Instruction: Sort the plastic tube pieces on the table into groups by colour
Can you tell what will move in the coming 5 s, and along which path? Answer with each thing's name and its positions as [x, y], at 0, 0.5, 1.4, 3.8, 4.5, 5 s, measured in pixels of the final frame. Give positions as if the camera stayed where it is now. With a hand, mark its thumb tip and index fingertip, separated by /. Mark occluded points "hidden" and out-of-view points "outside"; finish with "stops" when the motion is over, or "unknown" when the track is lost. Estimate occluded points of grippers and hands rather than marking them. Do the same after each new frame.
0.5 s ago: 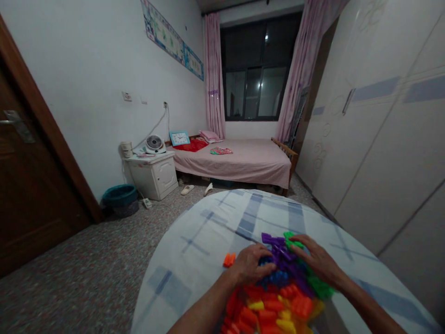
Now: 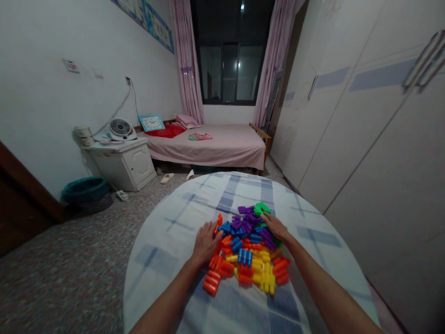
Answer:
pile of colourful plastic tube pieces: [249, 250] [246, 256] [246, 247] [239, 240] [241, 244] [239, 246]
left hand: [221, 232]/[218, 223] [239, 245]/[243, 235] [234, 282]/[227, 243] [215, 217]/[217, 207] [233, 201]/[236, 195] [222, 195]/[229, 201]
right hand: [262, 216]/[263, 213] [240, 236]/[237, 231] [253, 282]/[255, 251] [258, 203]/[254, 199] [247, 204]/[239, 202] [256, 195]/[250, 201]

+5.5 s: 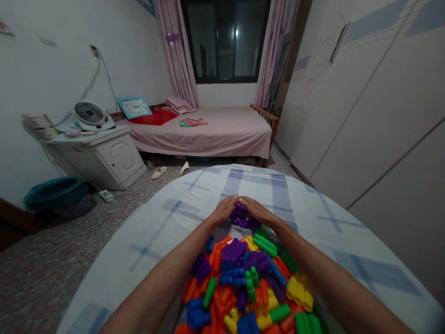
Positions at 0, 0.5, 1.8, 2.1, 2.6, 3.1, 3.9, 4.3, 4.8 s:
pile of colourful plastic tube pieces: [243, 282] [248, 279] [248, 279] [248, 279] [248, 279] [248, 279] [247, 310] [247, 288] [246, 250]
white and blue checked tablecloth: [242, 258] [242, 258] [247, 249] [247, 247] [250, 245] [246, 249] stops
left hand: [237, 196]/[242, 203] [214, 227]/[220, 222] unknown
right hand: [238, 199]/[232, 201] [276, 229]/[267, 223] unknown

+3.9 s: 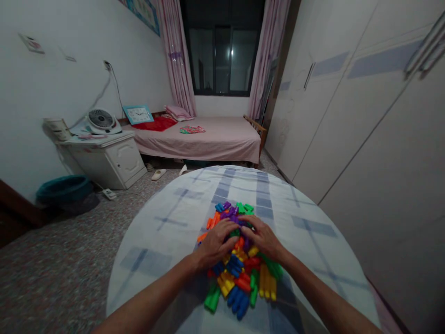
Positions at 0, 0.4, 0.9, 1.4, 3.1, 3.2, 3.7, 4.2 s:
pile of colourful plastic tube pieces: [236, 256] [237, 250] [237, 224] [238, 223] [236, 231] [236, 232] [232, 216] [234, 223]
left hand: [237, 238]/[240, 226] [211, 331]/[209, 258] [232, 259]/[223, 221] [209, 212]/[205, 203] [212, 210]/[217, 204] [213, 210]/[218, 205] [211, 209]/[216, 203] [216, 210]/[208, 201]
right hand: [243, 228]/[238, 219] [266, 307]/[271, 256] [240, 244]/[247, 218] [280, 216]/[281, 211] unknown

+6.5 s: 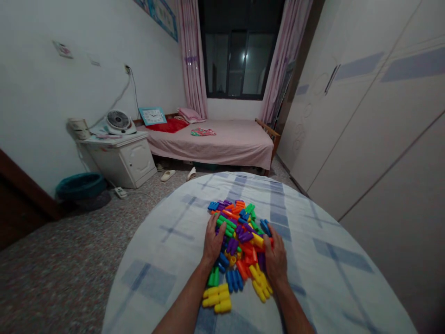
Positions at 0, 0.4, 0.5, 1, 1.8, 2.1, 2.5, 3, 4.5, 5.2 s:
pile of colourful plastic tube pieces: [240, 241] [245, 240] [247, 242] [241, 239] [246, 241] [249, 242] [245, 242] [244, 236] [247, 240] [247, 240]
yellow tube piece: [261, 285] [261, 285] [261, 285] [261, 285] [261, 285] [261, 285] [261, 285] [261, 285] [246, 267] [244, 271]
left hand: [223, 224]/[221, 214] [243, 223]/[241, 212] [253, 222]/[253, 212] [220, 205]/[221, 204] [249, 199]/[244, 207] [247, 220]/[249, 218] [218, 319]/[226, 257] [235, 266]/[231, 235] [246, 299]/[247, 299] [241, 290]/[247, 280]
right hand: [267, 237]/[268, 226] [263, 239]/[263, 226] [263, 239]/[263, 226] [265, 237]/[264, 226] [271, 237]/[268, 228] [273, 236]/[270, 227] [273, 235]/[269, 227] [272, 237]/[269, 228] [264, 283]/[258, 277] [252, 288]/[249, 266]

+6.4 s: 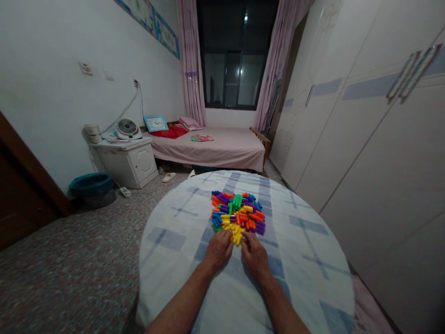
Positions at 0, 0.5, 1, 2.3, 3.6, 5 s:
yellow tube piece: [236, 236] [234, 233] [235, 246] [241, 241] [239, 241] hidden
left hand: [233, 244]/[235, 237] [230, 243]/[235, 233] [240, 252]/[242, 239] [239, 248]/[241, 235] [239, 248]/[237, 237] [195, 222]/[195, 219]
right hand: [244, 243]/[239, 235] [241, 244]/[238, 235] [243, 247]/[238, 234] [247, 236]/[245, 232] stops

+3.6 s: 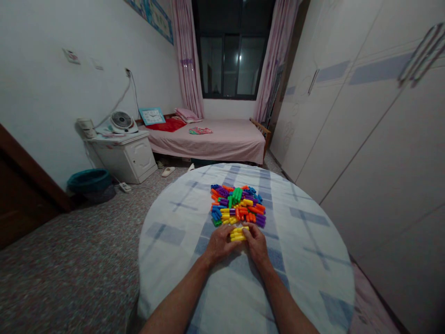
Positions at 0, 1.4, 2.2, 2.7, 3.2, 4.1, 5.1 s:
yellow tube piece: [238, 235] hidden [182, 221] stops
yellow tube piece: [229, 221] [229, 221] [235, 226] [241, 226] [236, 221] [193, 216] [193, 215]
joined yellow and purple tube piece: [227, 212] [227, 212] [231, 218] [235, 218] [233, 216] [188, 208] [239, 233]
left hand: [239, 241]/[237, 230] [194, 216]/[194, 213] [230, 232]/[230, 220] [239, 231]/[235, 221] [231, 225]/[232, 217] [191, 216]/[188, 205] [237, 241]/[240, 228]

